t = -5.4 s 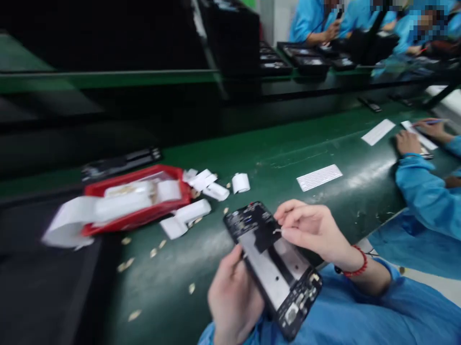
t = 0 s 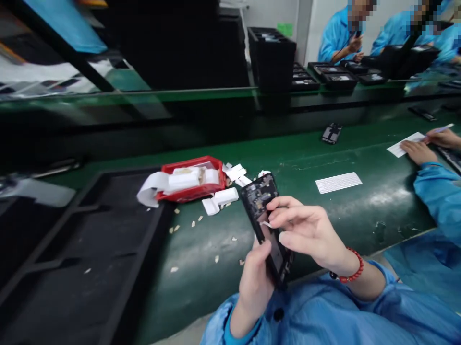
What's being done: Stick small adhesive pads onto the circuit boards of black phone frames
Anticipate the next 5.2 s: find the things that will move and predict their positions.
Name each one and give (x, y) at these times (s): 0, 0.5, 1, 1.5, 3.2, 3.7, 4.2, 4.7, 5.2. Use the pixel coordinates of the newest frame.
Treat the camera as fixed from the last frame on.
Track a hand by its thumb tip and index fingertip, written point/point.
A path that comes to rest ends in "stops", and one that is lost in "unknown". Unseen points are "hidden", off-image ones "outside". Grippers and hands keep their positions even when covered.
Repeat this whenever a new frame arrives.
black phone frame: (268, 230) (274, 246) (276, 256) (278, 270) (274, 219) (269, 220) (267, 221) (270, 222) (256, 228)
left hand: (266, 234)/(273, 214) (269, 249)/(273, 214) (252, 252)/(248, 265) (266, 254)/(309, 254) (284, 244)/(269, 200) unknown
right hand: (277, 243)/(273, 229) (282, 238)/(287, 239) (283, 240)/(294, 201) (272, 243)/(254, 218) (280, 228)/(290, 185) (274, 244)/(286, 196) (270, 250)/(287, 192) (270, 247)/(283, 194) (261, 294)/(272, 292)

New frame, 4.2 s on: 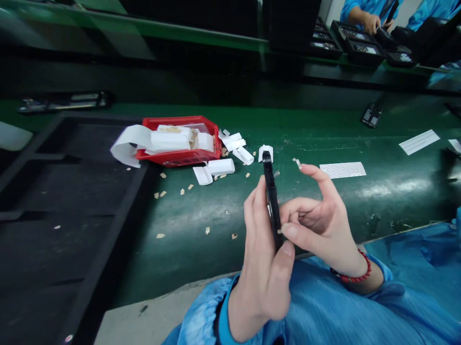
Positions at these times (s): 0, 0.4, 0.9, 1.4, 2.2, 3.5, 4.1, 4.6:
black phone frame: (273, 203) (276, 204) (257, 208) (258, 203) (255, 206) (214, 234) (180, 260) (179, 250)
left hand: (284, 229)/(265, 179) (292, 226)/(271, 180) (244, 214)/(269, 191) (255, 209)/(262, 187) (224, 195)/(240, 183) (195, 221)/(209, 214) (111, 248)/(117, 220) (163, 226)/(137, 207)
right hand: (276, 238)/(302, 173) (276, 234)/(297, 175) (261, 284)/(274, 283) (247, 257)/(253, 263) (258, 199)/(262, 158) unknown

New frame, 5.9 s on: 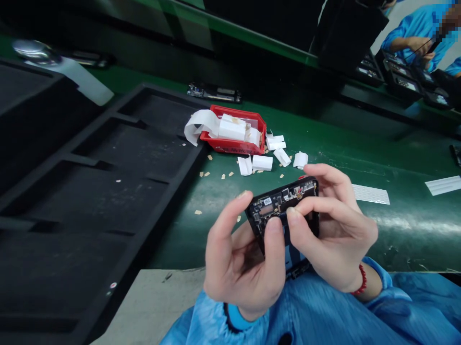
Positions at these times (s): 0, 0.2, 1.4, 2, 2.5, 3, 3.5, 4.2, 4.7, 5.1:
black phone frame: (285, 225) (288, 224) (287, 221) (311, 196) (311, 190) (359, 163) (422, 128) stops
black phone frame: (215, 93) (215, 93) (215, 93) (215, 93) (215, 93) (215, 93) outside (279, 170) (293, 191) (292, 198)
left hand: (274, 212)/(251, 191) (280, 210)/(255, 190) (245, 191)/(251, 165) (301, 172)/(296, 176) (293, 166)/(288, 163) (244, 157)/(251, 158) (247, 160)/(250, 160) (270, 171)/(261, 165) (272, 186)/(277, 188) (267, 182)/(278, 186)
right hand: (289, 210)/(292, 219) (290, 209)/(291, 219) (298, 223)/(300, 182) (314, 208)/(315, 174) (319, 189)/(315, 166) (324, 94)/(326, 91) (265, 95)/(267, 90) (290, 201)/(295, 151) (281, 180)/(279, 183) (275, 177)/(270, 176)

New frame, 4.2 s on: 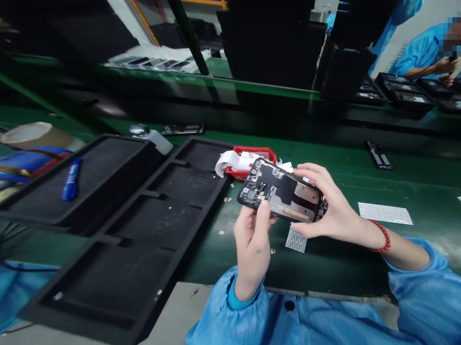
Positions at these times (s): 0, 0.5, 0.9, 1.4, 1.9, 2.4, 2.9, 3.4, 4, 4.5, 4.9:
black phone frame: (282, 194) (288, 214) (281, 222) (270, 222) (269, 214) (270, 215) (248, 231) (250, 223) (248, 222) (246, 241) (249, 238)
left hand: (269, 197)/(265, 191) (273, 208)/(277, 209) (269, 205)/(279, 207) (266, 209)/(274, 211) (261, 215)/(269, 215) (260, 215)/(268, 216) (246, 215)/(249, 219) (245, 225)/(252, 224) (236, 223)/(242, 225) (235, 230)/(220, 210) (250, 222)/(240, 204)
right hand: (289, 220)/(290, 179) (278, 203)/(276, 206) (275, 201)/(272, 200) (269, 202)/(271, 207) (265, 209)/(264, 210) (271, 214)/(273, 219) (247, 204)/(248, 206) (251, 209)/(258, 217) (259, 210)/(272, 222) (242, 149)/(241, 151) (263, 216)/(265, 219)

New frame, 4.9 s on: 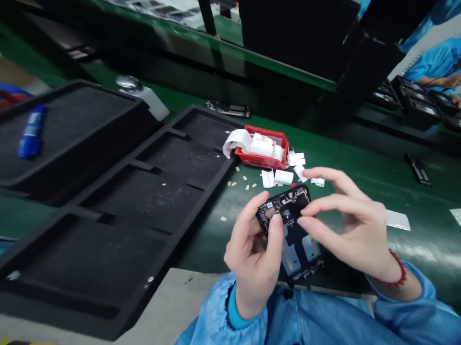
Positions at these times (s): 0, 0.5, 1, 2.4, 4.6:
black phone frame: (291, 236) (303, 242) (305, 246) (307, 255) (303, 206)
left hand: (276, 214)/(268, 193) (289, 224)/(279, 198) (290, 225)/(280, 200) (284, 218)/(276, 189) unknown
right hand: (297, 211)/(303, 215) (304, 221)/(306, 233) (302, 222)/(307, 234) (302, 218)/(308, 210) (308, 234)/(314, 243)

